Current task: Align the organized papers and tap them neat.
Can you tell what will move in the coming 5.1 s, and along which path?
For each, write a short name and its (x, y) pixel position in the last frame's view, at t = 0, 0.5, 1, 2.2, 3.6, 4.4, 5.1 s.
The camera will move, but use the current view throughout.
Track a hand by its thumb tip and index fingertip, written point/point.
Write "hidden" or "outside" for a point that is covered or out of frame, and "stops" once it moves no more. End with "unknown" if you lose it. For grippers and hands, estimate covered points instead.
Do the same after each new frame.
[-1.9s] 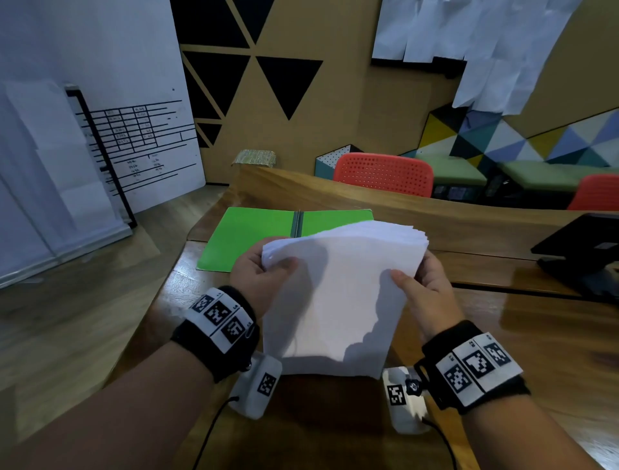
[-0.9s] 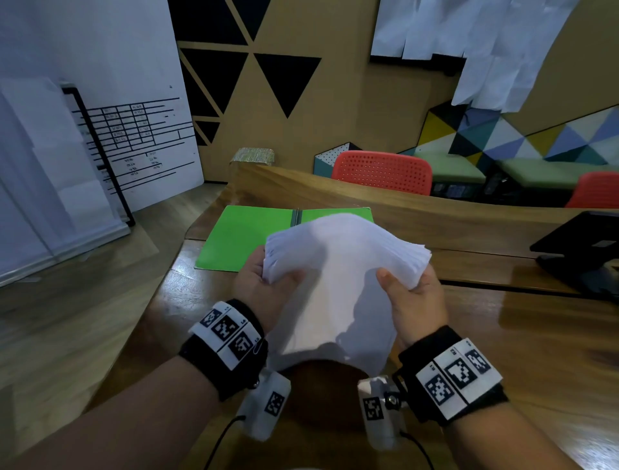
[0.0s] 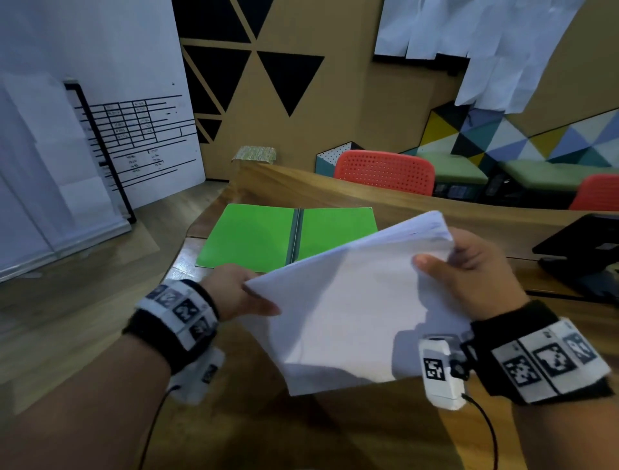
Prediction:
stack of white papers: (360, 305) (335, 296) (332, 309) (329, 319) (330, 316) (334, 273) (334, 288)
left hand: (284, 311)/(271, 302) (280, 294)/(270, 280) (268, 268)/(263, 265) (269, 277)/(259, 271) (277, 285)/(233, 256) (300, 245)/(291, 244) (277, 230)/(296, 223)
right hand: (406, 260)/(405, 245) (392, 296)/(399, 288) (407, 276)/(404, 286) (396, 281)/(400, 288) (385, 301)/(393, 292) (390, 240)/(390, 228) (398, 233)/(399, 251)

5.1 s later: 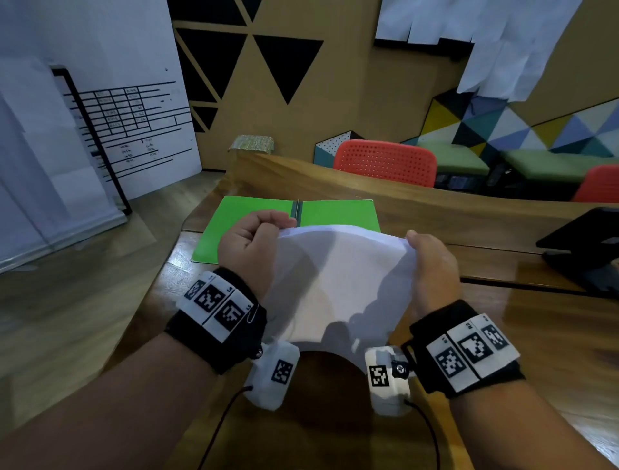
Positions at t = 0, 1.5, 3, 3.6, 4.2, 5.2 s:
stack of white papers: (336, 291) (335, 294) (336, 265) (328, 306) (328, 305) (348, 295)
left hand: (274, 228)/(295, 221) (301, 251)/(295, 253) (268, 251)/(260, 250) (255, 268)/(255, 273) (265, 249)/(270, 263) (338, 258)/(331, 242)
right hand: (405, 232)/(405, 251) (372, 260)/(383, 250) (396, 271)/(397, 262) (404, 269)/(397, 278) (400, 263)/(395, 268) (354, 248)/(355, 252)

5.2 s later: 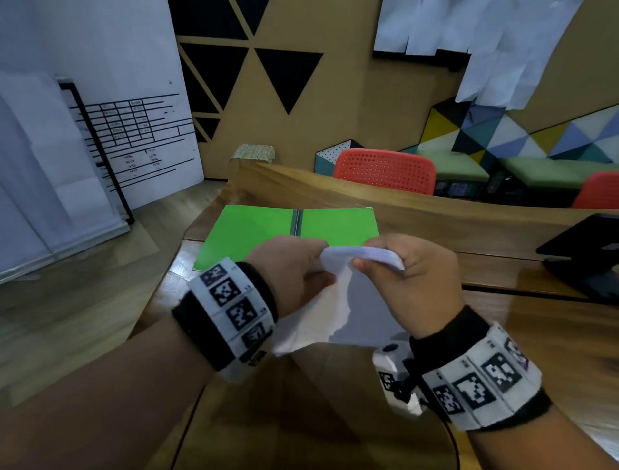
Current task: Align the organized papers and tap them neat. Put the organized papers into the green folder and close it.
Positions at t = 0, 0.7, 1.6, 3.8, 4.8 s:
stack of white papers: (346, 302) (332, 290) (333, 284) (336, 230) (345, 365)
green folder: (293, 226) (293, 226) (293, 226) (265, 219) (266, 326)
left hand: (336, 266)/(330, 250) (297, 276)/(288, 281) (292, 248)/(294, 262) (230, 224)/(221, 214) (253, 289)/(258, 269)
right hand: (351, 257)/(352, 261) (367, 279)/(379, 263) (367, 276)/(375, 260) (358, 236)/(361, 225) (379, 367)/(384, 355)

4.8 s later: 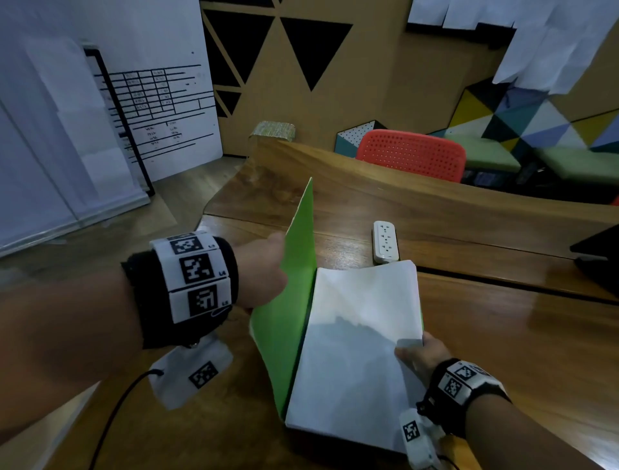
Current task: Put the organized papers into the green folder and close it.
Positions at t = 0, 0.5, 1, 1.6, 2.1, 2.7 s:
stack of white papers: (360, 349) (344, 361) (387, 394) hidden hidden hidden
green folder: (293, 305) (299, 332) (343, 296) (351, 361) (328, 336) (324, 281)
left hand: (276, 267)/(281, 247) (302, 289)/(314, 253) (391, 344)/(374, 295) (298, 375)/(275, 361) (280, 372)/(264, 357) (275, 303)/(271, 295)
right hand: (394, 354)/(400, 343) (378, 358)/(386, 349) (390, 301)/(382, 344) (417, 408)/(418, 407) (403, 380)/(390, 374) (384, 331)/(371, 322)

